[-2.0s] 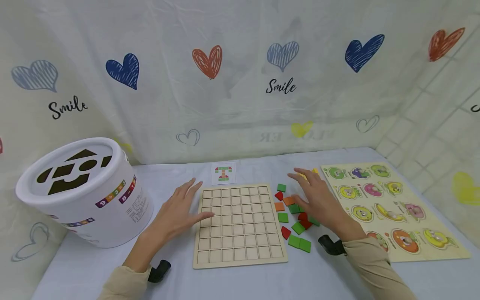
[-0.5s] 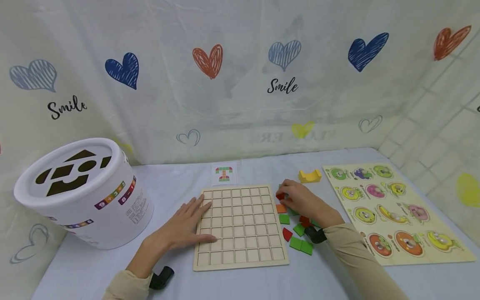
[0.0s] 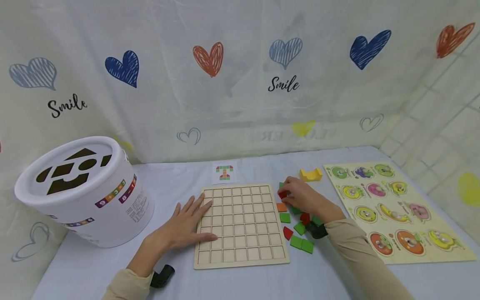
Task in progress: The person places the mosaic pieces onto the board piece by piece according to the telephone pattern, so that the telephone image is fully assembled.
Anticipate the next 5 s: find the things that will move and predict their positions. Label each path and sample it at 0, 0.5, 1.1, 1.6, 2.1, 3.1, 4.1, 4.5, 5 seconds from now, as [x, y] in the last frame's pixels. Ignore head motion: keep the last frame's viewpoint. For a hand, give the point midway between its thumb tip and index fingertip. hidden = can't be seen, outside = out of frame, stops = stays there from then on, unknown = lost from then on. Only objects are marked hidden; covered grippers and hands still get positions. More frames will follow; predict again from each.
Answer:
red quarter-circle mosaic piece: [283, 194] [284, 194] [284, 195] [283, 191] [279, 192] [272, 193] [257, 198] stops
right hand: [286, 199] [287, 199] [289, 200] [285, 192] [287, 197] [276, 196] [261, 196] stops

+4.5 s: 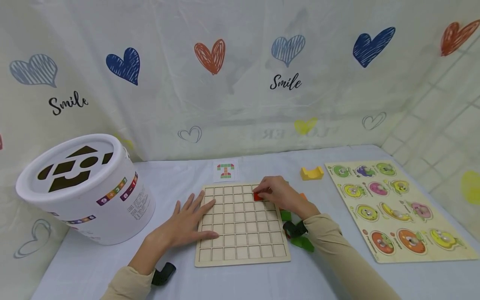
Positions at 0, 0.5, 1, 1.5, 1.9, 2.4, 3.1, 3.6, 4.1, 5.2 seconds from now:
green square mosaic piece: [297, 209] [297, 209] [297, 209] [297, 209] [297, 209] [297, 209] [295, 207] [294, 207] [294, 207] [256, 194]
right hand: [262, 195] [262, 195] [262, 197] [272, 190] [299, 197] [302, 212] [298, 211] [298, 210] [298, 211] [263, 196]

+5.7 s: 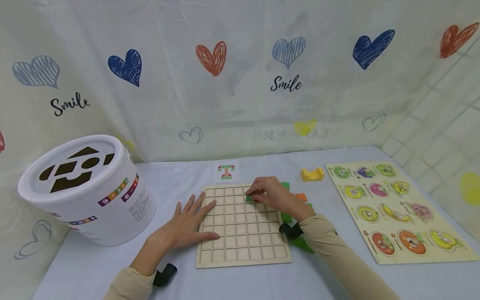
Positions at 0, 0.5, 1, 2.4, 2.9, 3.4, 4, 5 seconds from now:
right hand: [255, 198] [253, 199] [253, 198] [255, 197] [294, 187] [294, 190] stops

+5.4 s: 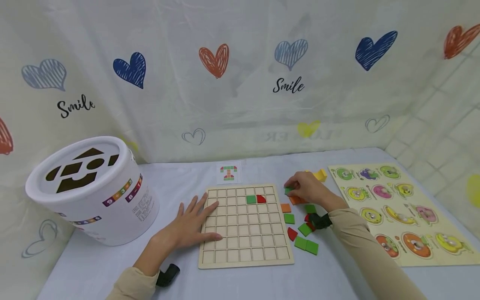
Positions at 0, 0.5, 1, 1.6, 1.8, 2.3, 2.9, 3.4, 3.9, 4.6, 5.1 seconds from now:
green square mosaic piece: [289, 190] [289, 190] [275, 187] [246, 197] [243, 198] stops
right hand: [292, 191] [293, 192] [280, 189] [251, 196] [248, 198] [245, 200] [245, 199] [245, 200] [245, 201] [254, 198] [296, 197]

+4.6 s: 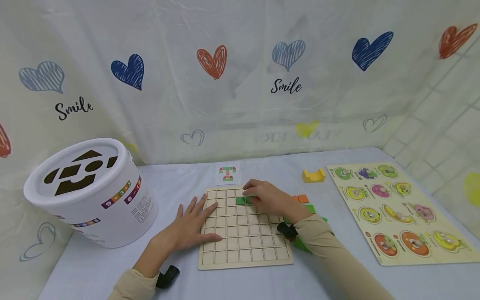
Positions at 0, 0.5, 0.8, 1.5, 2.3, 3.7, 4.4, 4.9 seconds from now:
green square mosaic piece: [321, 221] [321, 221] [321, 221] [320, 220] [320, 219] [257, 196] [233, 199] [231, 202]
right hand: [253, 199] [296, 197] [313, 207] [325, 221] [327, 223] [261, 200] [236, 199] [234, 201]

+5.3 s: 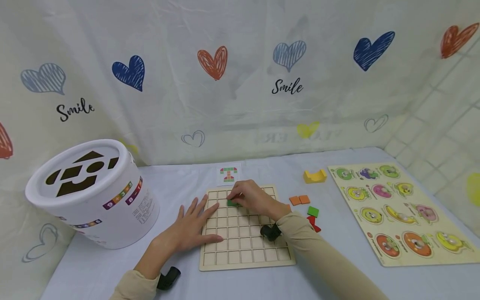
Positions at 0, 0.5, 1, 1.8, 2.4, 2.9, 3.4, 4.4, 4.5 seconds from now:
right hand: [236, 203] [236, 202] [235, 203] [236, 204] [282, 200] [317, 221] [313, 226] stops

